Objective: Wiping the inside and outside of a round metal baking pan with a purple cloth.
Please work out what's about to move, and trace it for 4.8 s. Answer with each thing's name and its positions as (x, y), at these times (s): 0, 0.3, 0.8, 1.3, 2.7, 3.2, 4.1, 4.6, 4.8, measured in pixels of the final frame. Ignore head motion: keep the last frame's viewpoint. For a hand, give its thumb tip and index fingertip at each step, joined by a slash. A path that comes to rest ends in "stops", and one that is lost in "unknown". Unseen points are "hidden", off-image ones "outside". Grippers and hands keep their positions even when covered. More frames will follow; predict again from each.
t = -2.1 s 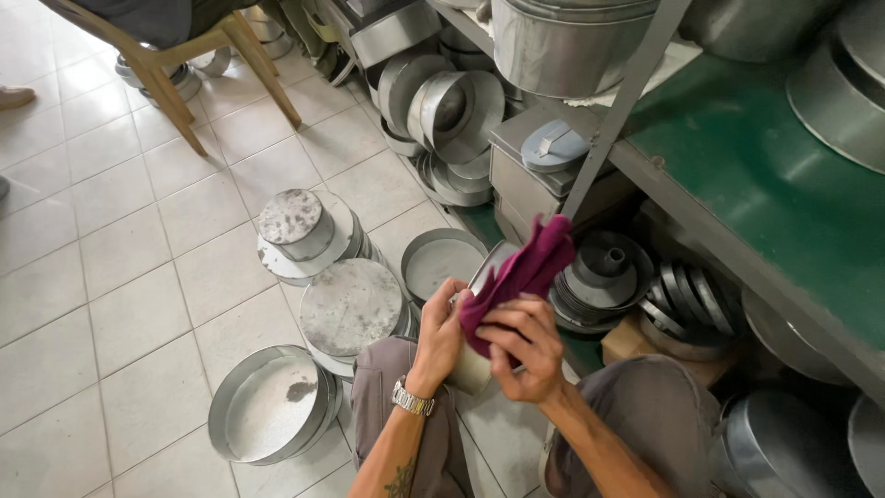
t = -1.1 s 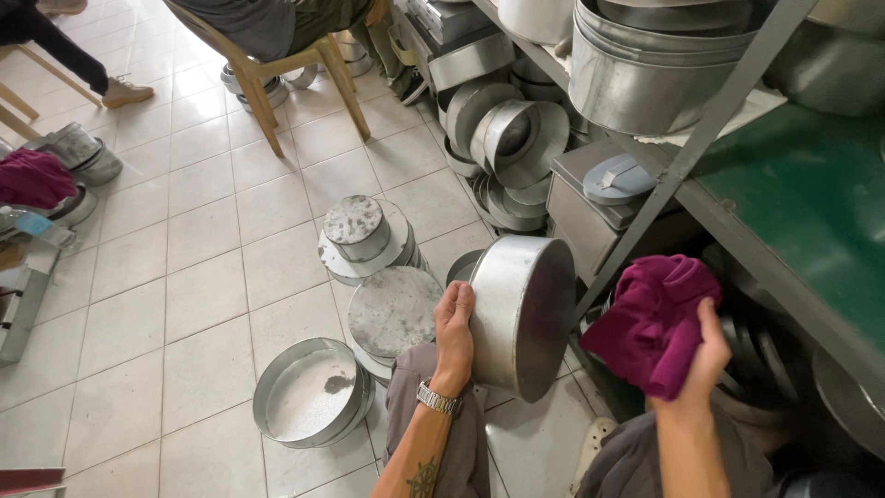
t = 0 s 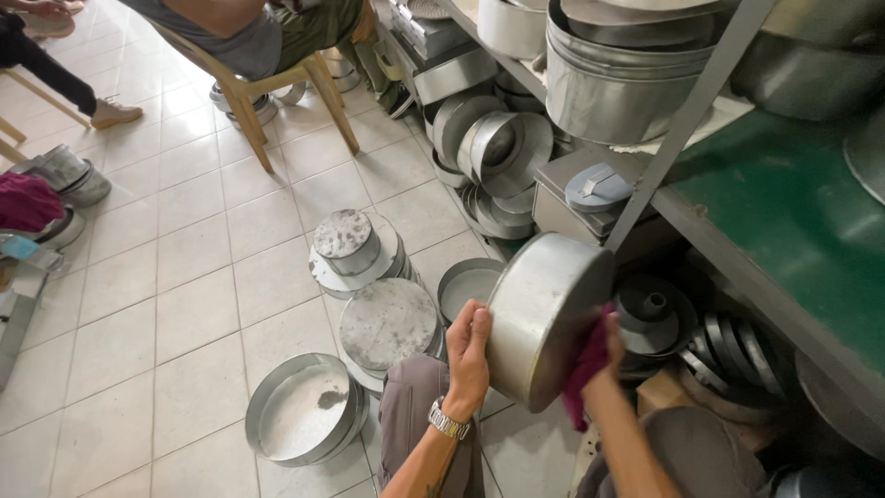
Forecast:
round metal baking pan: (548, 318) (520, 304) (535, 380) (543, 362) (571, 329) (573, 327) stops
purple cloth: (589, 362) (553, 347) (594, 358) (593, 395) (582, 370) (579, 369) (579, 359) (593, 362) (563, 375)
left hand: (483, 316)/(487, 343) (477, 311)/(485, 335) (536, 360)/(507, 376) (525, 311)/(523, 300) (532, 379)/(526, 308) (536, 375)/(527, 304) (534, 372)/(524, 292) (532, 371)/(531, 299) (523, 375)/(529, 298)
right hand: (617, 315)/(606, 313) (548, 354)/(558, 319) (587, 322)/(570, 326) (552, 364)/(550, 362) (624, 338)/(626, 323) (596, 344)/(602, 326) (599, 325)/(586, 311) (627, 326)/(624, 314) (560, 348)/(559, 332)

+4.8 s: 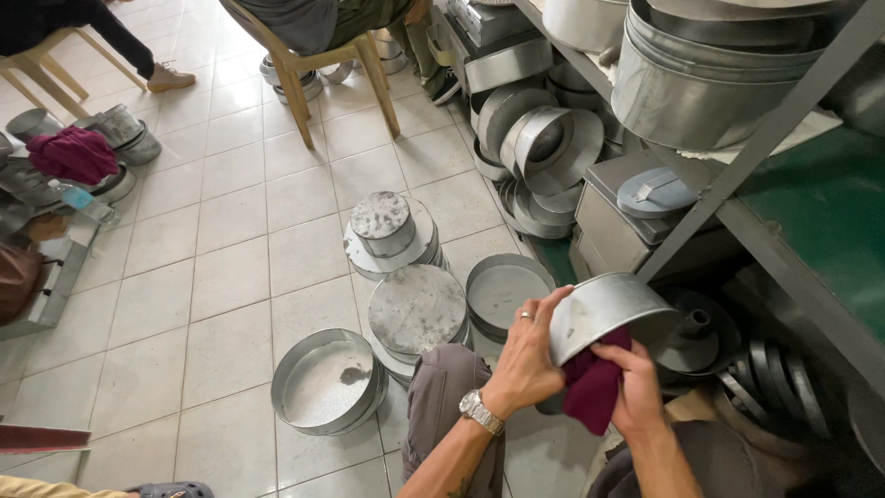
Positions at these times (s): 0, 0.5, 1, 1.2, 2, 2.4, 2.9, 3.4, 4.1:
round metal baking pan: (611, 326) (610, 322) (607, 319) (606, 326) (599, 324) (609, 322) (613, 326) (584, 335) (590, 324)
purple cloth: (595, 380) (613, 369) (630, 355) (602, 356) (584, 367) (596, 357) (597, 360) (627, 335) (567, 390)
left hand: (557, 375)/(572, 298) (555, 376)/(570, 301) (555, 371)/(564, 298) (558, 378)/(558, 299) (553, 382)/(561, 297) (571, 376)/(573, 304) (567, 383)/(577, 306) (544, 336)/(514, 279) (585, 356)/(547, 294)
right hand: (595, 353)/(595, 336) (649, 335)/(645, 319) (676, 341)/(678, 323) (617, 345)/(625, 339) (593, 343)/(599, 333) (622, 336)/(603, 314) (596, 345)/(589, 325) (684, 332)/(659, 314) (610, 347)/(584, 329)

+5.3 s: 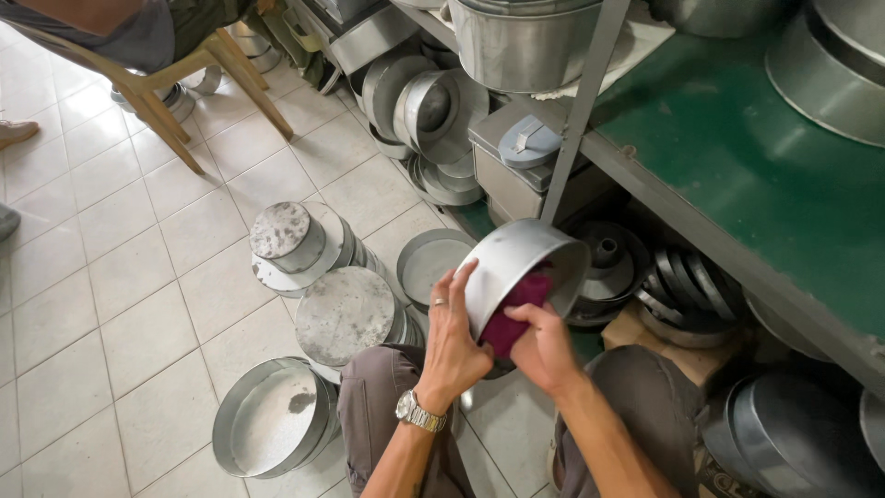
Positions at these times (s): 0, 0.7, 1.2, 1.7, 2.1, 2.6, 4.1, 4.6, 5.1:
round metal baking pan: (526, 284) (494, 308) (490, 298) (478, 303) (482, 298) (483, 306) (492, 316) (491, 313) (491, 306)
purple cloth: (516, 310) (539, 288) (514, 305) (534, 270) (484, 320) (498, 295) (520, 330) (510, 310) (526, 282)
left hand: (485, 356)/(474, 267) (455, 326)/(424, 264) (452, 304)/(408, 269) (439, 301)/(404, 271) (441, 301)/(403, 272) (448, 302)/(406, 271) (461, 305)/(422, 271) (452, 300)/(416, 272) (454, 297)/(421, 271)
right hand: (506, 309)/(501, 284) (573, 274)/(570, 250) (555, 271)/(549, 256) (519, 310)/(529, 285) (485, 355)/(486, 320) (514, 322)/(511, 269) (523, 303)/(546, 278) (529, 291)/(529, 276) (556, 262)/(538, 260)

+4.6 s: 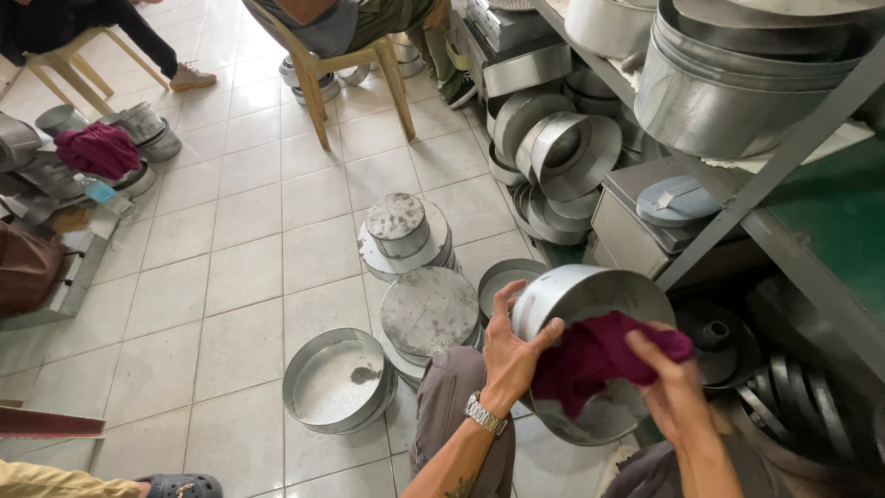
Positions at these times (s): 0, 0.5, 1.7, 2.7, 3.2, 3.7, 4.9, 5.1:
round metal baking pan: (595, 353) (595, 346) (607, 342) (611, 332) (605, 337) (607, 336) (616, 351) (606, 350)
purple cloth: (603, 358) (635, 335) (657, 343) (637, 351) (656, 347) (673, 350) (643, 357) (670, 352)
left hand: (562, 328)/(526, 292) (562, 326)/(531, 292) (606, 376)/(577, 315) (596, 383)/(580, 304) (591, 390)/(583, 309) (587, 390)/(583, 311) (598, 394)/(589, 314) (593, 397)/(586, 314)
right hand: (631, 346)/(631, 331) (675, 326)/(654, 318) (660, 325)/(637, 320) (617, 351)/(605, 333) (635, 346)/(628, 331) (659, 357)/(658, 338) (610, 367)/(611, 363) (653, 358)/(655, 337)

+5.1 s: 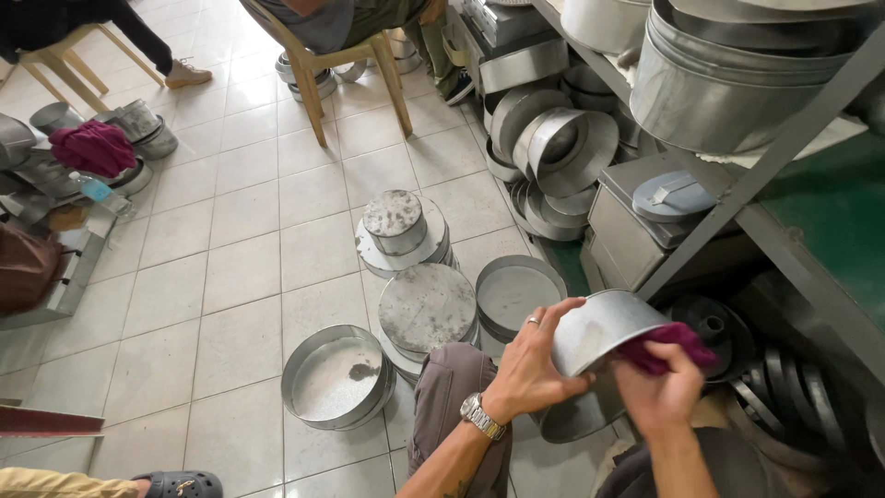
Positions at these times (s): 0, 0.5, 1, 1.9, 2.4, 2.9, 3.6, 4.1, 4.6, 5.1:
round metal baking pan: (603, 346) (618, 342) (617, 342) (622, 339) (626, 345) (608, 333) (633, 338) (623, 327) (627, 343) (608, 342)
purple cloth: (666, 347) (682, 351) (664, 350) (676, 349) (692, 354) (620, 353) (656, 353) (671, 351) (693, 353) (632, 361)
left hand: (590, 392)/(583, 310) (597, 402)/(595, 311) (615, 405)/(600, 309) (600, 396)/(598, 303) (602, 415)/(603, 319) (594, 390)/(570, 300) (628, 398)/(607, 310) (604, 405)/(592, 317) (610, 427)/(598, 326) (600, 395)/(575, 310)
right hand: (649, 353)/(652, 333) (676, 349)/(666, 319) (636, 360)/(629, 324) (646, 359)/(646, 333) (663, 361)/(677, 345) (585, 372)/(610, 390) (620, 366)/(627, 362) (644, 365)/(643, 345) (665, 359)/(667, 326) (601, 381)/(612, 381)

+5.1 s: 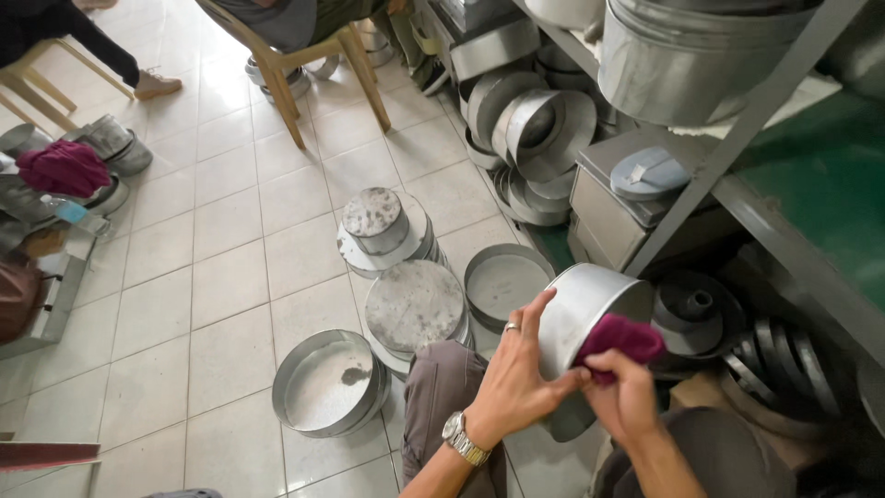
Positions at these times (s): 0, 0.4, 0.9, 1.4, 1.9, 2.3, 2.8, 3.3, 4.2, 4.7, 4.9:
round metal baking pan: (592, 326) (582, 329) (587, 329) (595, 329) (594, 324) (592, 323) (599, 355) (593, 360) (593, 378) (596, 380) (596, 387)
purple cloth: (619, 343) (618, 349) (668, 332) (640, 336) (635, 341) (645, 339) (682, 324) (556, 332) (623, 384) (625, 416) (638, 411)
left hand: (585, 383)/(555, 298) (566, 397)/(541, 302) (556, 421)/(540, 323) (601, 411)/(559, 307) (572, 382)/(546, 293) (578, 399)/(563, 299) (560, 396)/(542, 311) (517, 347)/(507, 301) (531, 376)/(522, 320) stops
right hand: (590, 366)/(601, 365) (590, 370)/(585, 346) (636, 347)/(642, 316) (607, 351)/(612, 344) (608, 362)/(614, 346) (616, 361)/(617, 333) (660, 343)/(673, 321) (550, 390)/(519, 347) (649, 364)/(647, 349) (645, 438)/(614, 399) (632, 389)/(631, 392)

